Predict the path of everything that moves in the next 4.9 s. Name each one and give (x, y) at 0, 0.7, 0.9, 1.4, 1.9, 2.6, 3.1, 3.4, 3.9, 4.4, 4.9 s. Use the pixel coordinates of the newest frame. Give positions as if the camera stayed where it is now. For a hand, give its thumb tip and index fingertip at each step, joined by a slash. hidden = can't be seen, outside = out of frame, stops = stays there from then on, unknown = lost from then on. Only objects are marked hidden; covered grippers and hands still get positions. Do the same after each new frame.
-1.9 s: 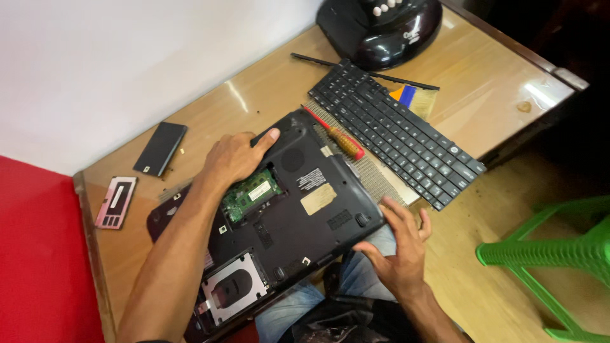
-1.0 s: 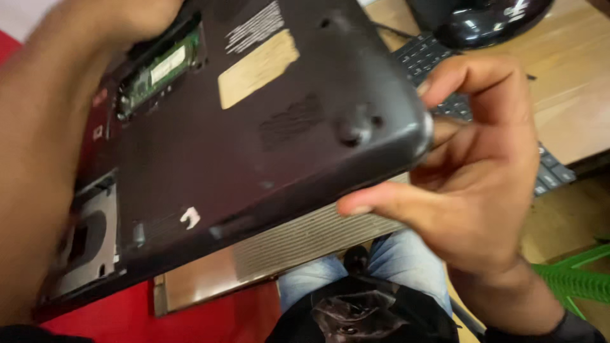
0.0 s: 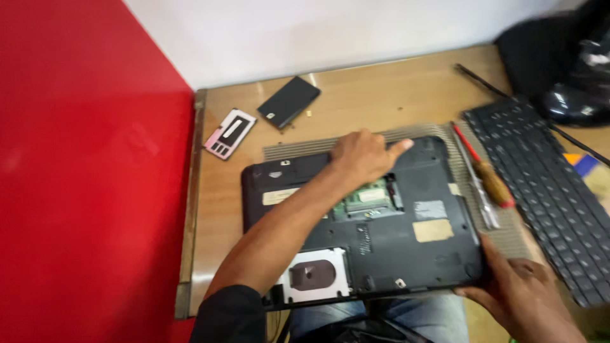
black vented cover panel with silver underside: (230, 133) (248, 117) (237, 131) (237, 160) (293, 196) (295, 227) (297, 268) (296, 270) (297, 265) (292, 268) (301, 281)
left hand: (412, 145)/(379, 159) (243, 124)/(239, 118) (236, 156)/(220, 148) (228, 176)/(233, 161) (298, 219)/(291, 190) (273, 244)/(266, 206) (283, 297)/(273, 254) (281, 295)/(272, 257) (275, 286)/(266, 255) (285, 300)/(266, 266) (274, 310)/(276, 293)
right hand: (463, 300)/(485, 239) (472, 301)/(486, 244) (469, 303)/(482, 245) (502, 300)/(503, 248) (389, 246)/(382, 197) (350, 230)/(344, 211) (328, 282)/(317, 243) (329, 287)/(321, 249) (327, 305)/(329, 245) (319, 306)/(319, 255) (325, 325)/(321, 267)

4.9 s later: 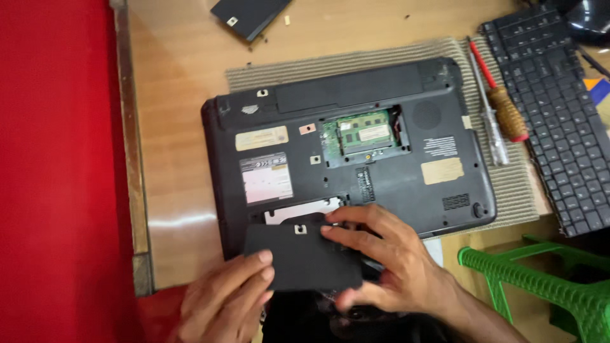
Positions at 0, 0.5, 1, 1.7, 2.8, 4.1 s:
black vented cover panel with silver underside: (303, 257) (353, 146) (372, 96) (384, 103) (366, 132) (365, 129)
left hand: (269, 293)/(270, 273) (334, 157)/(327, 142) (346, 98)/(343, 75) (352, 119)/(365, 77) (337, 167)/(340, 136) (361, 150)/(344, 125)
right hand: (340, 308)/(326, 235) (415, 174)/(416, 127) (440, 127)/(420, 108) (418, 112)/(435, 67) (398, 151)/(398, 124) (397, 163)/(393, 108)

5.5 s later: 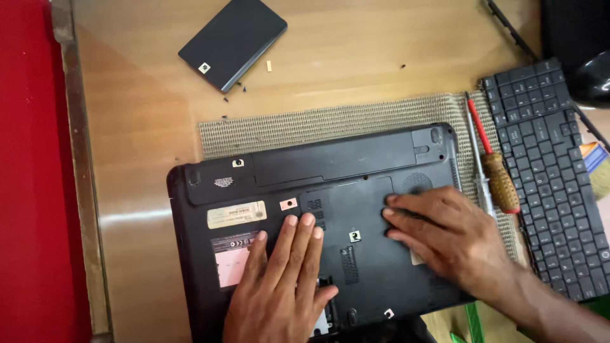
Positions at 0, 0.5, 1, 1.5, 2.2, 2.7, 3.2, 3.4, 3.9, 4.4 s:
black vented cover panel with silver underside: (350, 210) (349, 216) (340, 211) (339, 218) (331, 203) (344, 201) (349, 205) (353, 203) stops
left hand: (340, 288)/(319, 238) (335, 298)/(315, 252) (335, 291)/(312, 254) (329, 271)/(311, 231) (313, 241)/(309, 219) (316, 241)/(319, 230) (325, 250)/(319, 229) (330, 262)/(320, 231) (313, 274)/(316, 246) (326, 266)/(317, 237)
right hand: (391, 241)/(386, 219) (378, 266)/(363, 242) (327, 258)/(310, 227) (327, 264)/(318, 196) (329, 255)/(331, 191) (348, 250)/(332, 198) (387, 252)/(385, 204) (398, 247)/(402, 201) (407, 246)/(399, 230) (407, 247)/(397, 219)

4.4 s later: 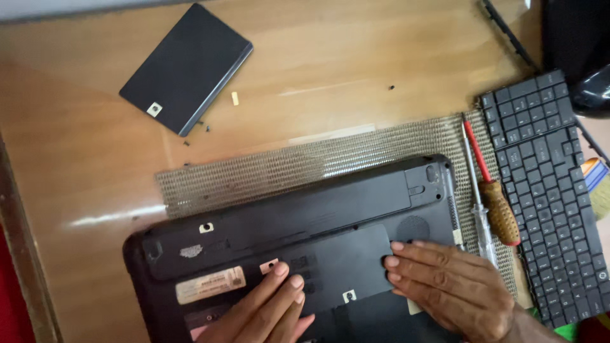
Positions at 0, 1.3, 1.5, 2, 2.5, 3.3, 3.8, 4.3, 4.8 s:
red screwdriver with amber handle: (491, 188) (491, 188) (491, 188) (491, 188) (491, 188) (539, 166) (525, 174) (517, 228) (484, 274)
left hand: (313, 323)/(302, 298) outside/(293, 308) outside/(311, 325) outside/(304, 327) outside/(301, 312) (180, 251)/(193, 242) (180, 175)/(185, 170) (267, 271)/(276, 274) (341, 330)/(340, 330)
right hand: (401, 302)/(388, 274) (340, 306)/(320, 266) (340, 309)/(323, 271) (338, 328)/(311, 309) (339, 342)/(321, 322) (528, 197)/(517, 192) (528, 209)/(549, 199) (593, 253)/(584, 234) (560, 284)/(538, 252)

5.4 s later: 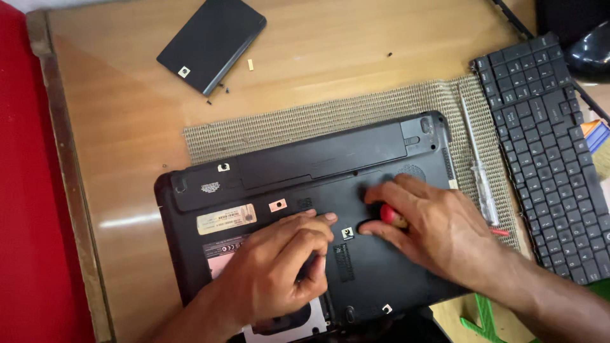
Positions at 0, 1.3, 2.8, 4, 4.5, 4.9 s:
red screwdriver with amber handle: (429, 221) (424, 210) outside outside outside outside
left hand: (315, 255)/(322, 261) (306, 250)/(310, 254) outside/(395, 334) (401, 328)/(403, 320) outside/(420, 342) outside
right hand: (363, 237)/(372, 202) (383, 231)/(415, 201) outside outside outside outside

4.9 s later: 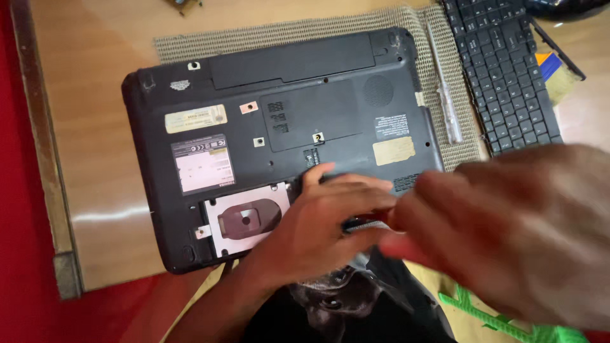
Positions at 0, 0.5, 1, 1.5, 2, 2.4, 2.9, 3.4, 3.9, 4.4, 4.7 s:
red screwdriver with amber handle: (405, 221) (417, 222) (397, 221) (393, 224) (389, 228) hidden hidden hidden hidden (416, 218) (385, 220)
left hand: (393, 238)/(404, 218) (390, 230)/(402, 222) (388, 232)/(388, 220) (381, 235)/(383, 226) (381, 234)/(374, 224) (394, 241)/(405, 234) (421, 254)/(415, 235) (417, 248)/(407, 227) (416, 242)/(418, 215) (389, 238)/(381, 223) (371, 234)/(377, 219)
right hand: (383, 257)/(453, 224) (426, 276)/(401, 209) (422, 246)/(418, 221) (407, 263)/(414, 207) (389, 307)/(405, 229) (391, 274)/(409, 235) (391, 242)/(415, 253) (380, 279)/(407, 246) (394, 252)/(418, 221) (412, 238)/(427, 230) (381, 241)/(402, 233)

